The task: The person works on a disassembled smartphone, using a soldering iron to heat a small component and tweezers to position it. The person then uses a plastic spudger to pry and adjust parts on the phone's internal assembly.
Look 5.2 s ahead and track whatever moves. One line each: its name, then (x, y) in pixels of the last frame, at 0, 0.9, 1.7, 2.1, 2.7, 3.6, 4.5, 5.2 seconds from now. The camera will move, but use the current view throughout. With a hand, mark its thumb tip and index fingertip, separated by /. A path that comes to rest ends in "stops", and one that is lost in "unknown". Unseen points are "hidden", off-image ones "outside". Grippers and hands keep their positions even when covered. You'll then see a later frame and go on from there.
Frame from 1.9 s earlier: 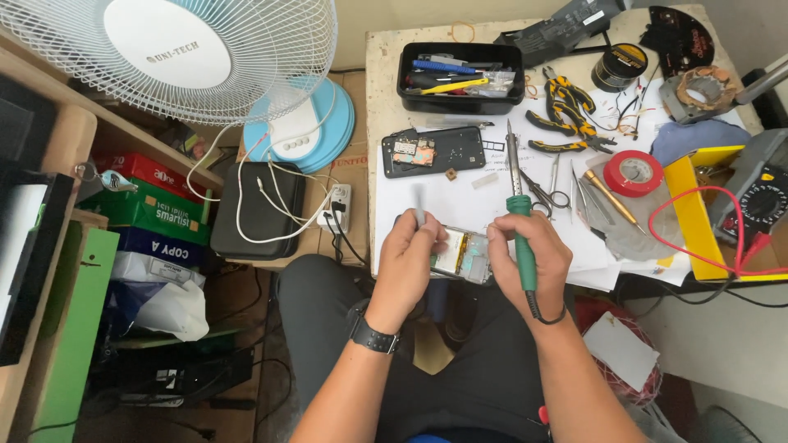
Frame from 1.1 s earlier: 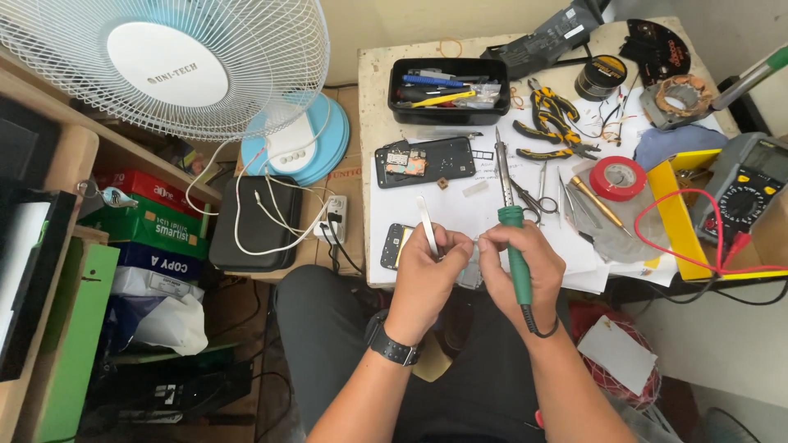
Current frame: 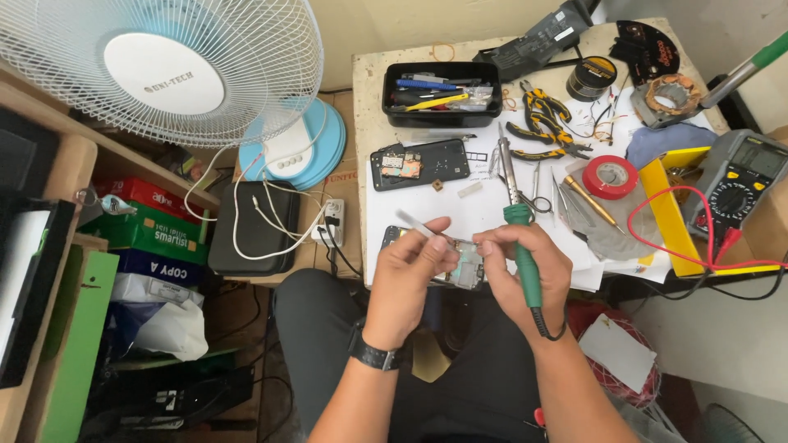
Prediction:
green-handled soldering iron: (521, 230) (498, 236) (497, 235) (577, 207) outside (747, 56) (713, 82) (713, 82)
silver tweezers: (424, 230) (427, 234) (425, 233) (417, 228) (449, 218) (434, 220) (434, 202) (446, 196)
left hand: (441, 238)/(445, 221) (444, 243)/(445, 235) (444, 243)/(444, 237) (439, 241)/(435, 232) (463, 225)/(463, 224) (449, 228)/(449, 226) (453, 219)/(453, 216) (461, 216)/(464, 211)
right hand: (490, 239)/(495, 233) (476, 254)/(475, 246) (473, 254)/(474, 244) (566, 217)/(586, 196) (773, 53)/(752, 95) (683, 64)/(701, 83) (536, 198)/(529, 182) (548, 199)/(544, 177)

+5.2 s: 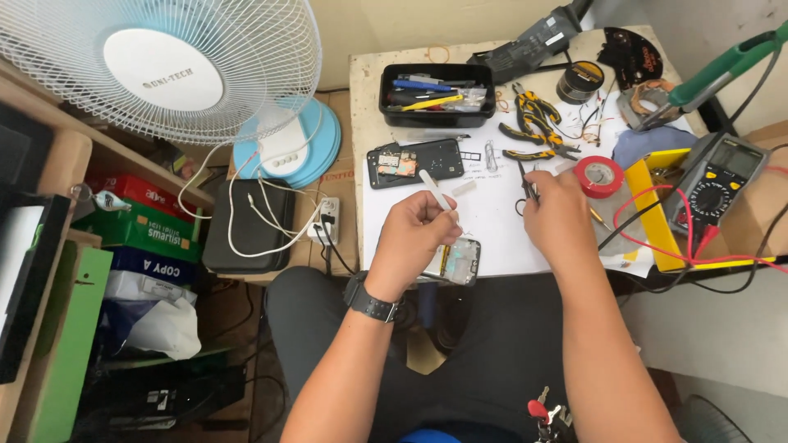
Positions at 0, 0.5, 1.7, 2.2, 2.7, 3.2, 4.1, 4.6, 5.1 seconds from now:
silver tweezers: (438, 197) (448, 196) (441, 193) (465, 185) (476, 178) (457, 157) (472, 171) stops
small black scissors: (528, 191) (524, 194) (519, 201) (502, 216) (521, 213) (493, 243) (492, 236) stops
left hand: (453, 217)/(456, 211) (464, 215)/(465, 212) (463, 212)/(464, 205) (490, 198)/(488, 189) (502, 195)/(502, 187) (468, 181)/(474, 169) (482, 193)/(486, 191) stops
right hand: (536, 201)/(532, 179) (532, 209)/(529, 180) (515, 220)/(531, 182) (490, 234)/(487, 213) (508, 225)/(522, 191) (498, 273)/(482, 237) (488, 260)/(485, 236) stops

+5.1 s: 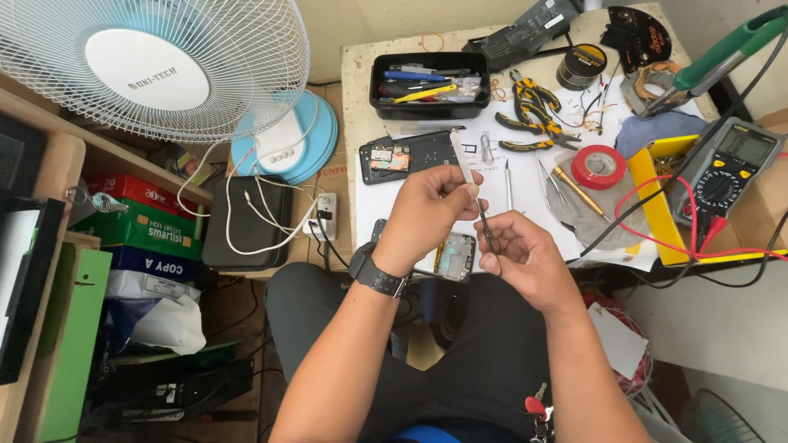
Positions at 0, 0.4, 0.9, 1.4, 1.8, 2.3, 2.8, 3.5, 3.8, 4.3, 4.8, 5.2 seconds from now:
silver tweezers: (464, 165) (462, 165) (461, 166) (461, 166) (459, 166) (471, 164) (510, 145) (488, 147) (460, 159) (427, 181) (421, 208) (423, 214)
small black scissors: (486, 231) (486, 232) (487, 234) (491, 235) (491, 235) (508, 229) (574, 208) (576, 189) (540, 196) (517, 193) stops
left hand: (477, 186)/(482, 185) (473, 187)/(481, 181) (472, 189)/(480, 183) (470, 187)/(481, 180) (469, 187)/(479, 181) (480, 179)/(490, 176) (519, 167)/(527, 164) (498, 168)/(503, 163) (474, 178)/(482, 168) (435, 197)/(441, 186) (432, 220)/(429, 209) (435, 225)/(432, 217)
right hand: (479, 259)/(479, 231) (477, 259)/(479, 231) (477, 260)/(479, 233) (475, 259)/(477, 233) (475, 262)/(477, 234) (484, 254)/(486, 227) (509, 242)/(513, 216) (523, 224)/(546, 194) (530, 222)/(535, 211) (528, 206)/(527, 191) (509, 217)/(503, 214) (481, 229)/(474, 226)

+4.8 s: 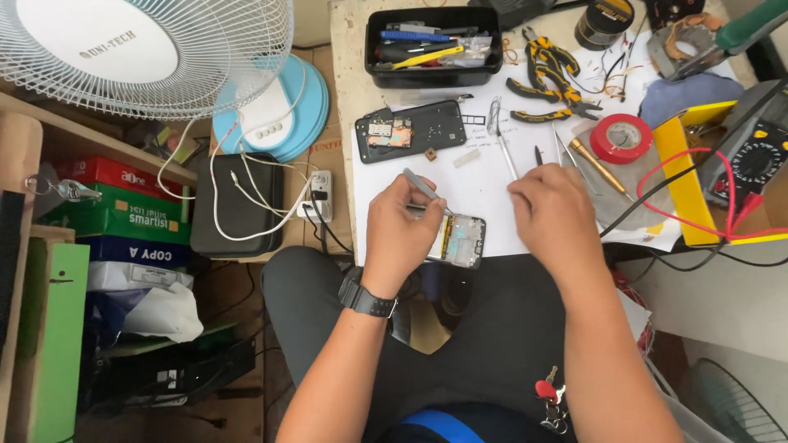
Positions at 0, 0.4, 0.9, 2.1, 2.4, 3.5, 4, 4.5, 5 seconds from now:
silver tweezers: (425, 190) (427, 195) (429, 197) (425, 204) (424, 203) (406, 171) (394, 176) (359, 192) (361, 193)
left hand: (437, 202)/(434, 190) (441, 208)/(436, 198) (440, 209)/(437, 198) (441, 211)/(434, 200) (442, 211)/(434, 200) (422, 177)/(422, 171) (412, 175)/(414, 171) (372, 196)/(393, 207) (373, 198)/(392, 209)
right hand: (519, 196)/(513, 192) (490, 210)/(483, 208) (491, 210)/(486, 206) (463, 221)/(464, 212) (461, 218)/(463, 215) (476, 204)/(469, 197) (474, 185)/(473, 186) (492, 219)/(452, 222) (481, 223)/(448, 236)

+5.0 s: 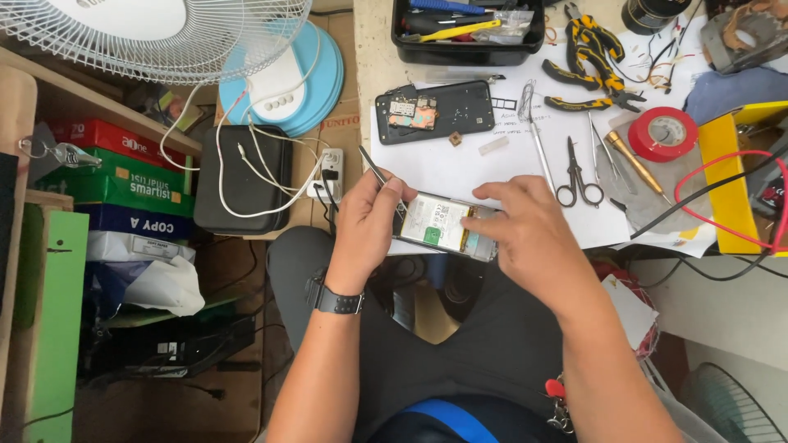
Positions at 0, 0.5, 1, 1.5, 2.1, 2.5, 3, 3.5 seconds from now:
silver tweezers: (380, 177) (380, 175) (408, 199) (400, 218) (428, 248) (398, 201) (407, 188) (417, 192)
opened smartphone with exposed battery: (443, 225) (449, 226) (449, 226) (445, 218) (453, 227) stops
left hand: (393, 184)/(412, 196) (394, 186)/(414, 198) (405, 248)/(403, 224) (423, 261)/(397, 238) (467, 265)/(423, 257) (405, 206)/(418, 220) (419, 190)/(419, 184) (427, 195)/(428, 189)
right hand: (504, 216)/(467, 227) (503, 186)/(503, 187) (510, 231)/(509, 211) (500, 193)/(486, 178) (475, 179)/(455, 179) (475, 175)/(452, 176) (488, 178)/(478, 166) (490, 181)/(477, 170)

